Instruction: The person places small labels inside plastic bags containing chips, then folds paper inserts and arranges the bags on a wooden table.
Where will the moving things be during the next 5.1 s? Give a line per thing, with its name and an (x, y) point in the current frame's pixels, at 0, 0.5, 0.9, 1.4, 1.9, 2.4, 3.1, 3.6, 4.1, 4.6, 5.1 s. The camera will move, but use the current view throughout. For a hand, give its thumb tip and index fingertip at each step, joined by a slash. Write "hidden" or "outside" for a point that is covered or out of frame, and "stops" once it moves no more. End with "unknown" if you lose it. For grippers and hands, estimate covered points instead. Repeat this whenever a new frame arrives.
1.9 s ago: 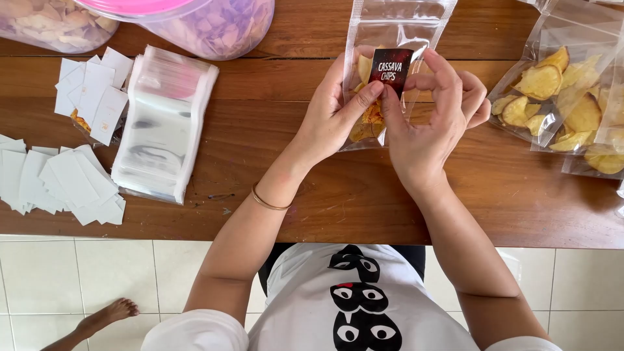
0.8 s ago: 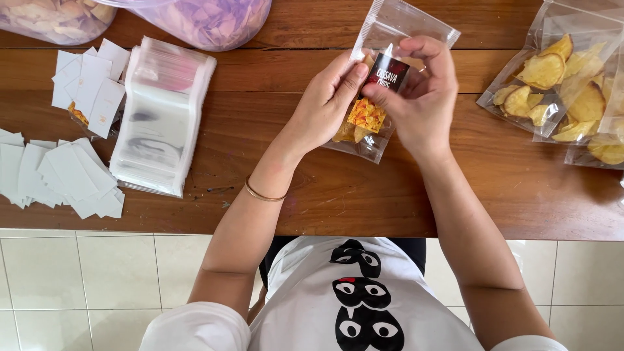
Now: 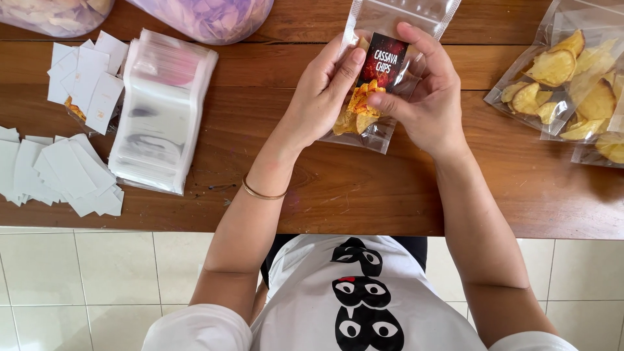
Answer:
clear zip bag of chips: (388, 70) (402, 76) (398, 79) (405, 75) (370, 39) outside outside hidden hidden hidden outside
cassava chips sticker label: (377, 76) (389, 89) (395, 89) (402, 85) (373, 34) outside outside hidden hidden hidden outside
cassava chips sticker label: hidden hidden hidden hidden hidden hidden hidden hidden hidden (10, 87) (190, 87)
left hand: (361, 54)/(377, 40) (382, 68)/(398, 51) (383, 117)/(393, 52) (393, 115)/(398, 48) (366, 58)/(364, 10) (424, 98)/(415, 114) outside (270, 17)/outside (30, 106)/outside (31, 98)/(26, 78) (182, 91)/(186, 104)
right hand: (368, 99)/(400, 29) (422, 51)/(423, 44) (412, 54)/(422, 44) (423, 52)/(433, 40) (418, 53)/(428, 19) outside outside (370, 55)/(365, 49) (160, 187)/(159, 182) (188, 198)/(187, 195) (242, 92)/(232, 91)

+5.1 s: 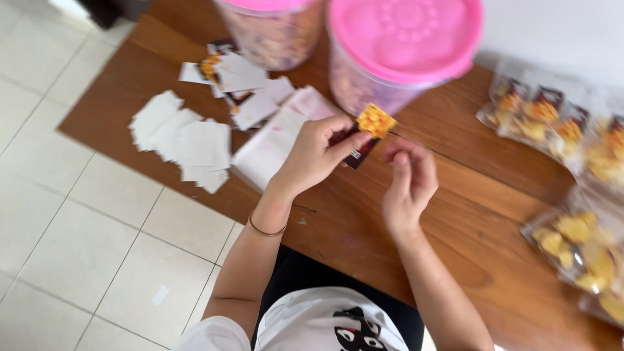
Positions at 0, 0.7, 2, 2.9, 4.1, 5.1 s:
cassava chips sticker label: (369, 136) (475, 170) (451, 176) (437, 211) stops
left hand: (364, 136)/(355, 143) (475, 163)/(471, 165) (480, 177)/(472, 175) (475, 220)/(468, 223) stops
right hand: (405, 152)/(391, 149) (466, 187)/(477, 182) (458, 196)/(458, 193) (459, 223)/(453, 224) (464, 223)/(460, 227) (463, 226)/(461, 229)

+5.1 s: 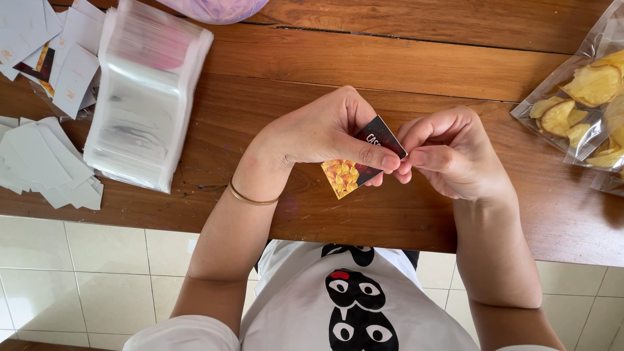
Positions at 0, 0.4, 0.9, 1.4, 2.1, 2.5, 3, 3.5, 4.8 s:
cassava chips sticker label: (363, 157) (364, 157) (431, 62) (438, 84) (419, 72) (401, 56) (277, 94) outside outside
white sticker backing paper: hidden hidden hidden (440, 82) (436, 73) (455, 51) (381, 49) (37, 159) (39, 172)
clear zip bag of chips: (575, 98) (575, 98) (575, 98) (575, 98) (575, 98) (575, 98) (575, 98) hidden (584, 57)
left hand: (401, 170)/(397, 168) (403, 170)/(399, 170) (421, 93)/(423, 69) (412, 101)/(420, 101) (395, 91)/(398, 90) (374, 71)/(380, 71) (250, 111)/(254, 111) outside outside/(579, 29)
right hand: (404, 160)/(406, 160) (401, 159)/(406, 158) (462, 88)/(457, 99) (424, 97)/(420, 106) (433, 85)/(439, 72) (474, 62)/(454, 67) (355, 67)/(349, 81) (54, 174)/(42, 141) outside

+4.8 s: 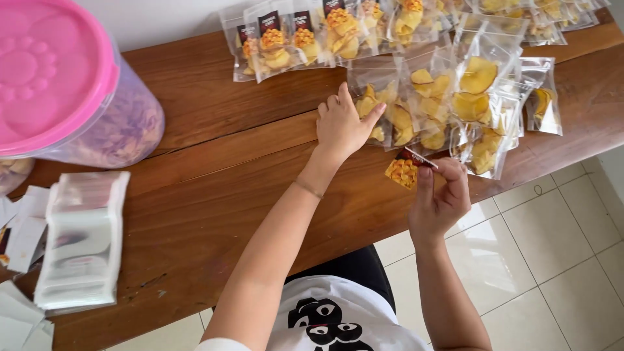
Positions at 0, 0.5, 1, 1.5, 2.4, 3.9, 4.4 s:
cassava chips sticker label: (409, 169) (425, 155) (245, 146) (246, 159) (237, 156) (246, 171) (249, 168)
clear zip bag of chips: (371, 98) (341, 136) (224, 137) (251, 140) (257, 142) (274, 154) (274, 154)
left hand: (384, 107)/(344, 88) (347, 159)/(310, 93) (227, 145)/(218, 128) (201, 141)/(221, 130) (202, 147)/(220, 129) (253, 182)/(252, 157) (257, 179)/(253, 151)
right hand: (427, 166)/(429, 168) (442, 153)/(446, 159) (248, 139)/(253, 140) (249, 150)/(257, 150) (247, 150)/(257, 150) (238, 167)/(256, 145) (239, 149)/(253, 142)

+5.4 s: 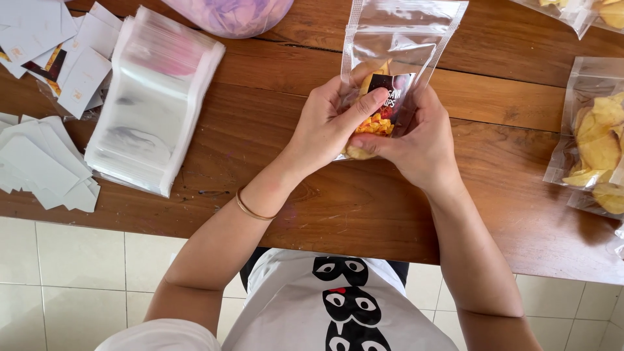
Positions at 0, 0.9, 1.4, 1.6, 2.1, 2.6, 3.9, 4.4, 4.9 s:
cassava chips sticker label: (382, 105) (378, 120) (353, 73) outside outside hidden hidden hidden outside
clear zip bag of chips: (392, 78) (395, 93) (349, 57) outside outside hidden outside stops
cassava chips sticker label: hidden hidden hidden hidden hidden hidden (44, 85) (134, 93) (419, 87)
left hand: (382, 97)/(388, 67) (397, 132)/(396, 81) (334, 48)/(332, 20) (508, 67)/outside outside (517, 43)/(476, 52) outside (16, 132)/outside (429, 79)/(431, 57)
right hand: (353, 138)/(381, 94) (407, 100)/(399, 112) (395, 104)/(393, 87) (523, 38)/(530, 20) outside unknown

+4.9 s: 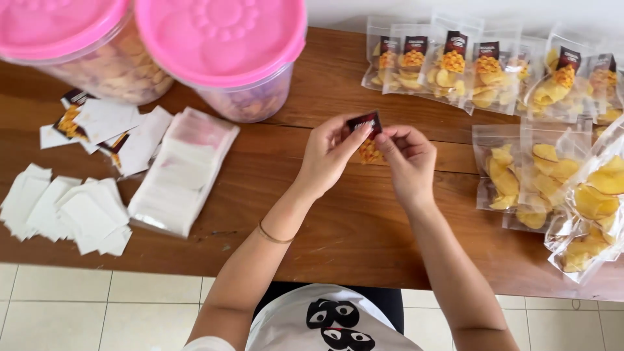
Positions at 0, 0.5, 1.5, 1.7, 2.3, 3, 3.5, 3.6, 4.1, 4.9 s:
cassava chips sticker label: (367, 137) (364, 173) (351, 176) stops
left hand: (368, 130)/(368, 119) (381, 159)/(377, 162) (376, 172)/(365, 165) (373, 172)/(363, 165) (373, 178)/(367, 167) (371, 178)/(366, 169) (373, 181)/(367, 174) (373, 181)/(367, 173) stops
right hand: (376, 135)/(380, 134) (377, 159)/(374, 158) (375, 176)/(371, 172) (373, 178)/(373, 178) (372, 184)/(371, 182) (370, 181)/(369, 181) (372, 183)/(369, 187) (371, 181)/(370, 185) (377, 188)/(371, 188) (373, 182)/(376, 185)

